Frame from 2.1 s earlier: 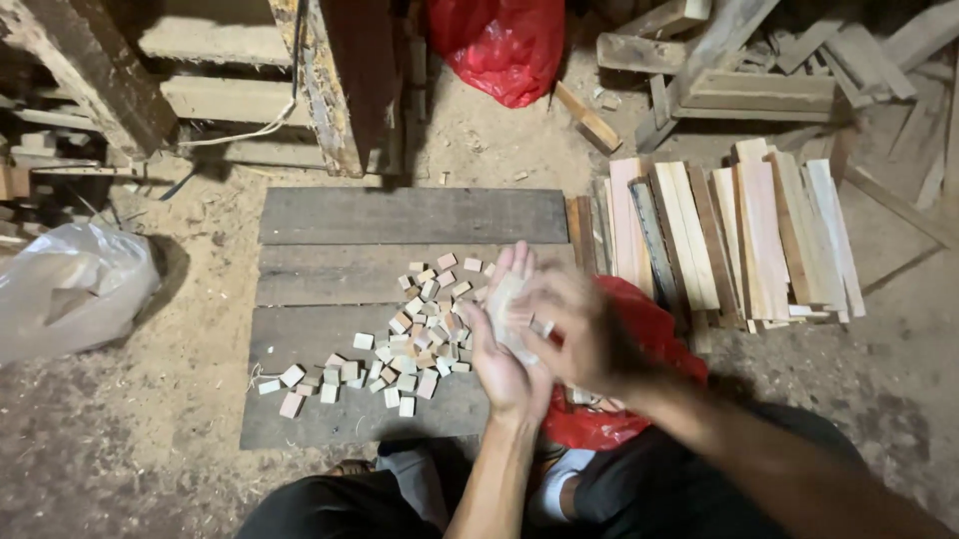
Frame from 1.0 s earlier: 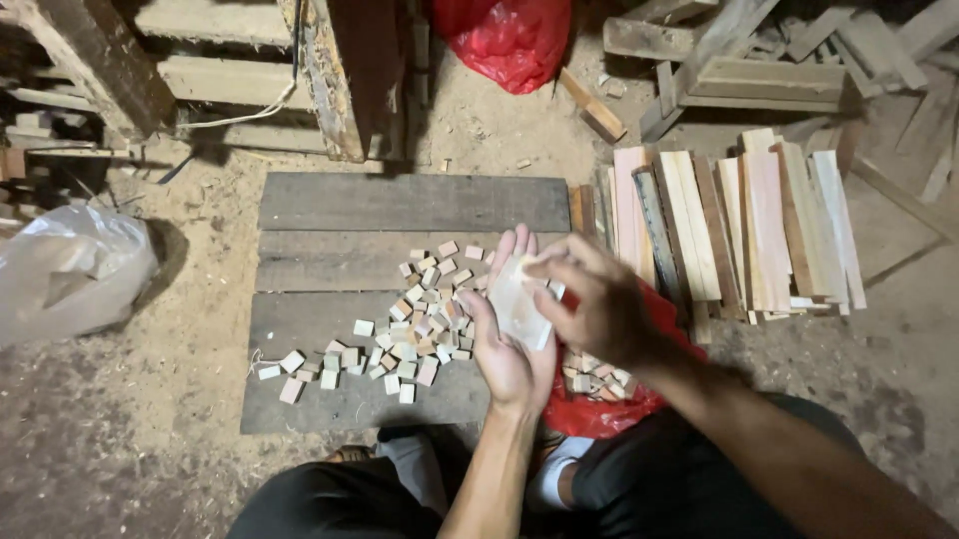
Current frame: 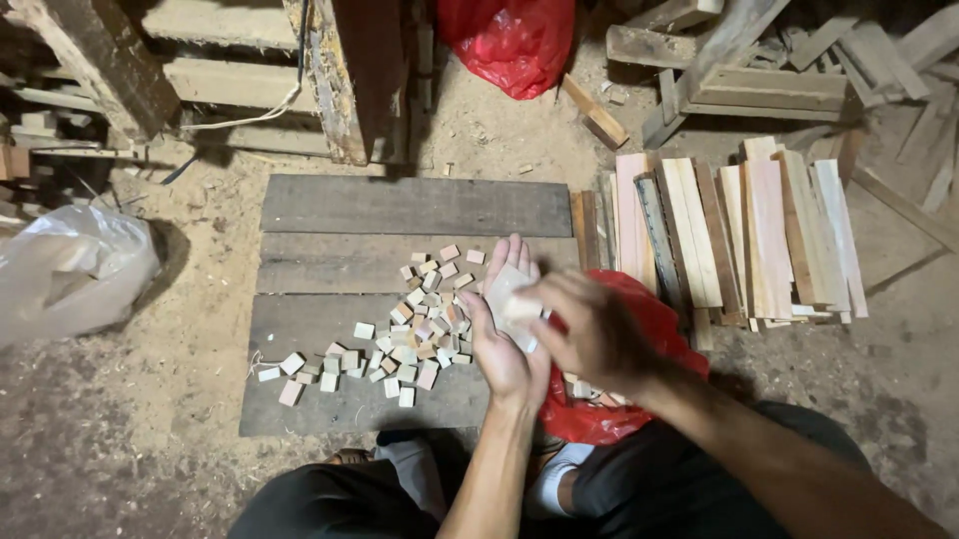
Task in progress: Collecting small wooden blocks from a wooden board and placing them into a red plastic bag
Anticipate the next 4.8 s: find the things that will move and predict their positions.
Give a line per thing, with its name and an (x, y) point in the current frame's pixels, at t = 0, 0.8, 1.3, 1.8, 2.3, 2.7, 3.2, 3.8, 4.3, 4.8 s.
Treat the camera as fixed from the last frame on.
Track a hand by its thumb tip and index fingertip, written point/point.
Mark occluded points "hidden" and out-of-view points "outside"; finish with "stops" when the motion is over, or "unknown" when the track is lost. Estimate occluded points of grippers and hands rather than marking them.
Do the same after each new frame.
square piece of sandpaper: (512, 304) (537, 309) (511, 295) (534, 309) (513, 306) (521, 321) (510, 307) (517, 306) (514, 299) (518, 315)
small cream wooden block: (521, 308) (542, 272) (518, 316) (534, 279) (526, 314) (527, 289) (522, 308) (518, 284) hidden hidden
left hand: (455, 293)/(502, 241) (487, 299)/(526, 250) (451, 296)/(499, 242) (480, 298)/(527, 243) (460, 302)/(507, 250) (472, 306)/(511, 255) (457, 297)/(504, 243) (461, 299)/(509, 244) (460, 295)/(508, 242) (458, 298)/(496, 252)
right hand: (531, 322)/(522, 298) (542, 280)/(546, 266) (521, 324)/(518, 310) (542, 290)/(545, 276) (525, 319)/(526, 303) (527, 297)/(524, 282) (526, 313)/(523, 299) (530, 294)/(514, 298) (512, 327)/(494, 322) (540, 282)/(517, 270)

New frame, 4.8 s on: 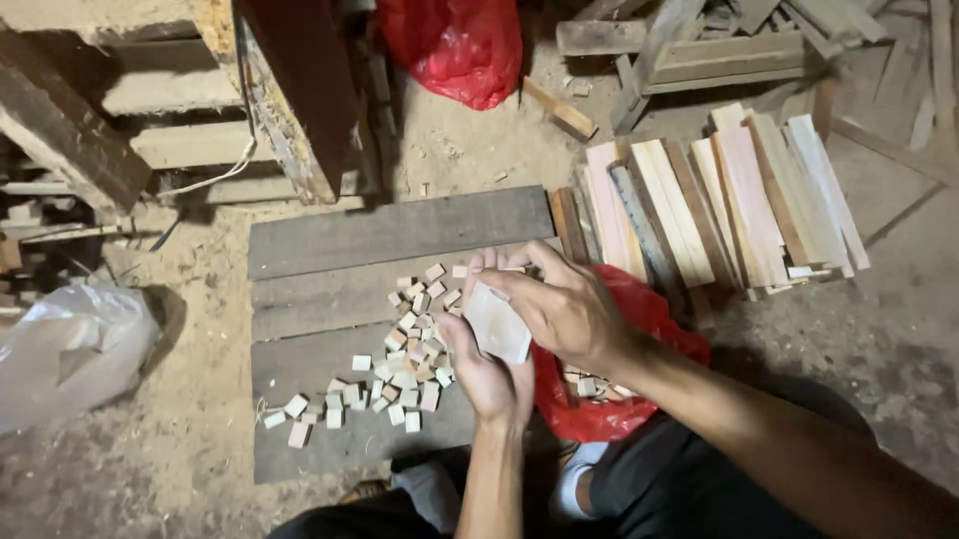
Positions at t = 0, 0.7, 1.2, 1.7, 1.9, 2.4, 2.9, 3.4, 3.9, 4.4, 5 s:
square piece of sandpaper: (496, 320) (493, 319) (487, 306) (505, 321) (500, 321) (492, 305) (503, 318) (485, 319) (502, 328) (401, 316) (409, 308)
small cream wooden block: hidden (488, 294) (497, 293) (506, 291) (501, 300) (488, 324) (500, 289) (494, 316) (495, 299) (519, 269) hidden
left hand: (433, 313)/(467, 262) (434, 315)/(474, 252) (429, 312)/(473, 251) (446, 313)/(486, 252) (444, 316)/(487, 257) (442, 313)/(482, 253) (443, 314)/(476, 256) (431, 315)/(472, 256) (452, 316)/(492, 259) (331, 333)/(362, 267) (339, 321)/(376, 258)
right hand: (506, 287)/(482, 278) (503, 294)/(488, 291) (496, 325)/(488, 321) (509, 289)/(500, 288) (501, 305)/(502, 311) (488, 330)/(487, 326) (512, 298)/(499, 273) (496, 325)/(489, 305) (507, 302)/(494, 293) (525, 277)/(528, 259) (471, 300)/(464, 279)

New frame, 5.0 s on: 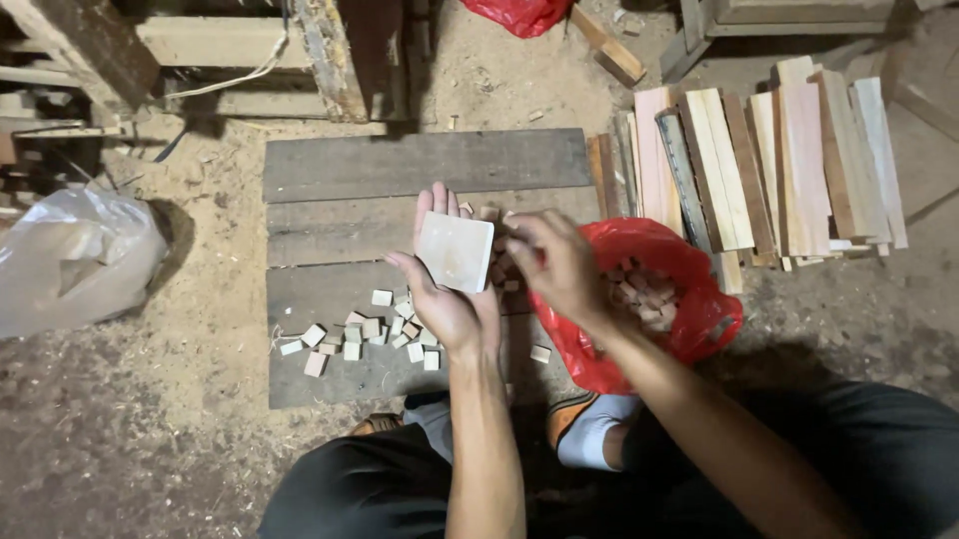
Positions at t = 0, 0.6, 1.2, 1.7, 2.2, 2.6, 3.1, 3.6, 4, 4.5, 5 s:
square piece of sandpaper: (454, 250) (648, 283) (641, 289) (638, 289) (638, 288) (618, 274) (613, 273) (612, 276) (605, 266) (597, 266) (578, 258)
small orange-tan wooden block: hidden hidden hidden hidden hidden hidden hidden (631, 295) (674, 255) (669, 251) (579, 278)
left hand: (382, 258)/(421, 194) (594, 252)/(648, 224) (595, 254)/(648, 240) (591, 255)/(644, 239) (590, 252)/(642, 235) (565, 244)/(621, 221) (558, 244)/(614, 220) (559, 247)/(613, 224) (545, 242)/(600, 210) (525, 246)/(581, 201) (535, 244)/(569, 193)
right hand: (511, 248)/(507, 224) (686, 282)/(682, 270) (667, 302)/(676, 285) (649, 306)/(661, 297) (653, 297)/(657, 294) (663, 274)/(660, 273) (637, 309)/(652, 282) (625, 304)/(636, 290) (684, 268)/(678, 244) (672, 257)/(670, 223) (588, 295)/(576, 279)

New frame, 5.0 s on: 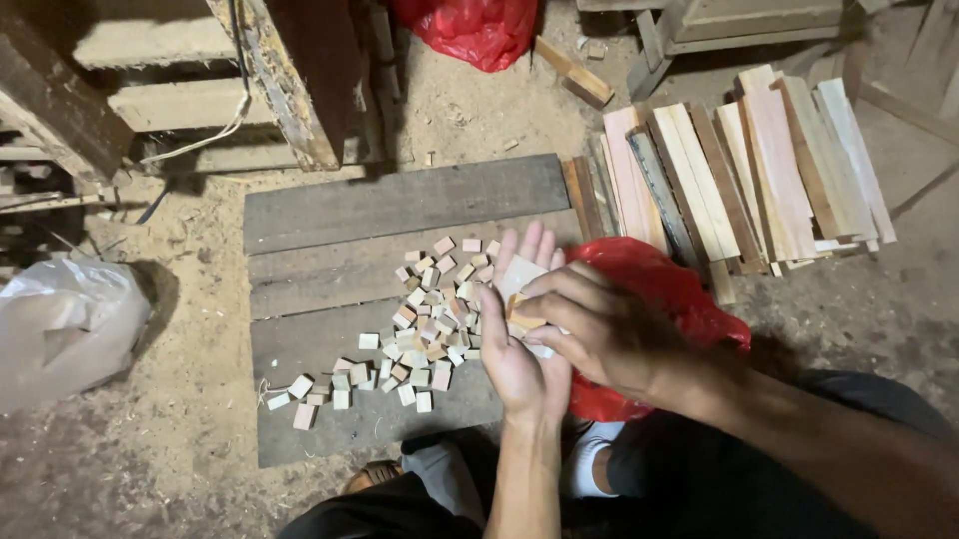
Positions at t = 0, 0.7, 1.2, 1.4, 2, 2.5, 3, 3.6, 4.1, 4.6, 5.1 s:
square piece of sandpaper: (523, 295) (542, 319) (528, 299) (529, 299) (528, 303) (545, 324) (540, 320) (548, 303) (541, 296) (530, 274) (528, 255)
small orange-tan wooden block: (524, 316) (545, 274) (530, 323) (530, 317) (525, 333) (548, 280) (549, 287) (551, 273) (552, 280) (526, 296) (531, 269)
small whitish wooden block: hidden hidden hidden hidden hidden hidden hidden (609, 295) (608, 304) (585, 323) (595, 306)
left hand: (477, 285)/(510, 230) (481, 303)/(529, 241) (467, 302)/(514, 237) (471, 305)/(521, 239) (467, 304)/(515, 239) (486, 307)/(529, 244) (484, 304)/(525, 243) (486, 286)/(530, 227) (479, 280)/(524, 221) (466, 267)/(513, 208) (458, 232)/(532, 181)
right hand: (535, 332)/(521, 317) (555, 303)/(549, 282) (541, 353)/(525, 332) (539, 338)/(533, 330) (526, 364)/(519, 344) (550, 297)/(545, 293) (546, 302)/(539, 294) (572, 264)/(558, 258) (563, 287)/(549, 271) (533, 310)/(527, 301) (538, 282)/(527, 275)

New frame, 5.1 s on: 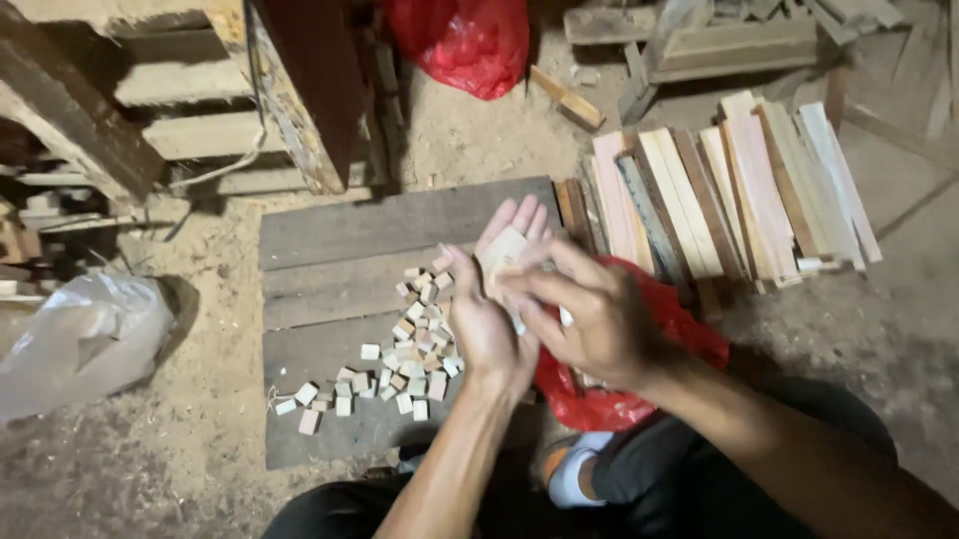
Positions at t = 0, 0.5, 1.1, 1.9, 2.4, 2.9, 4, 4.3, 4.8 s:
square piece of sandpaper: (506, 269) (495, 305) (490, 298) (508, 286) (501, 256) (504, 258) (499, 277) (505, 283) (494, 263)
small orange-tan wooden block: (508, 281) (505, 262) (497, 283) (512, 235) (498, 272) (498, 289) (505, 258) (512, 258) (495, 283)
small whitish wooden block: (566, 316) (564, 308) (552, 327) (562, 283) (549, 318) (550, 319) (558, 295) (560, 284) (550, 316)
left hand: (441, 248)/(510, 202) (421, 281)/(488, 230) (415, 276)/(486, 224) (469, 257)/(497, 232) (460, 263)/(488, 243) (457, 269)/(484, 250) (454, 279)/(482, 261) (465, 282)/(494, 265) (450, 268)/(477, 265)
right hand: (515, 294)/(505, 288) (519, 288)/(520, 278) (509, 304)/(504, 294) (528, 258)/(512, 252) (513, 291)/(490, 282) (517, 298)/(496, 291) (520, 275)/(503, 265) (526, 268)/(521, 262) (508, 300)/(491, 288)

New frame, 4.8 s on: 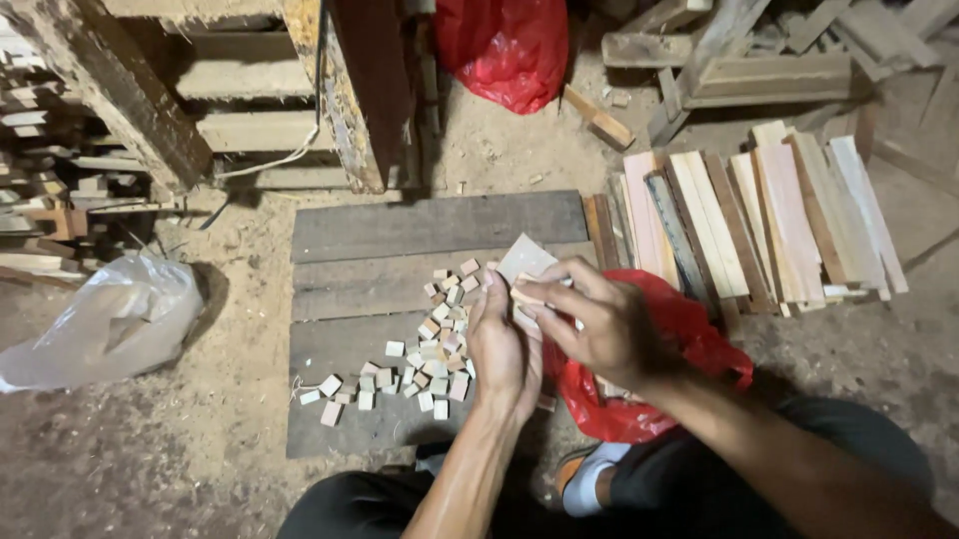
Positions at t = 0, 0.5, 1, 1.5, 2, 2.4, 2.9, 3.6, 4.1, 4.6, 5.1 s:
square piece of sandpaper: (526, 269) (529, 285) (539, 289) (539, 276) (535, 281) (525, 297) (431, 288) (471, 287) (488, 273) (495, 275) (536, 273)
small orange-tan wooden block: (526, 289) (546, 269) (554, 274) (545, 282) (553, 275) (544, 286) hidden hidden hidden hidden hidden
small whitish wooden block: (578, 323) (583, 300) (594, 305) (591, 309) (597, 308) (581, 318) (506, 305) (514, 263) (485, 287) (498, 269) (544, 233)
left hand: (483, 271)/(510, 270) (496, 280)/(525, 272) (500, 290)/(531, 281) (499, 281)/(527, 273) (495, 278)/(527, 271) (490, 300)/(516, 287) (388, 300)/(423, 273) (431, 293)/(454, 272) (444, 293)/(481, 281) (452, 287)/(495, 267) (491, 262)/(535, 257)
right hand: (537, 306)/(522, 293) (546, 277)/(538, 254) (558, 285)/(561, 280) (547, 298)/(568, 302) (553, 287)/(567, 289) (532, 298)/(567, 298) (484, 302)/(485, 292) (489, 281)/(505, 264) (498, 309)/(495, 292) (523, 282)/(491, 259) (556, 255)/(537, 243)

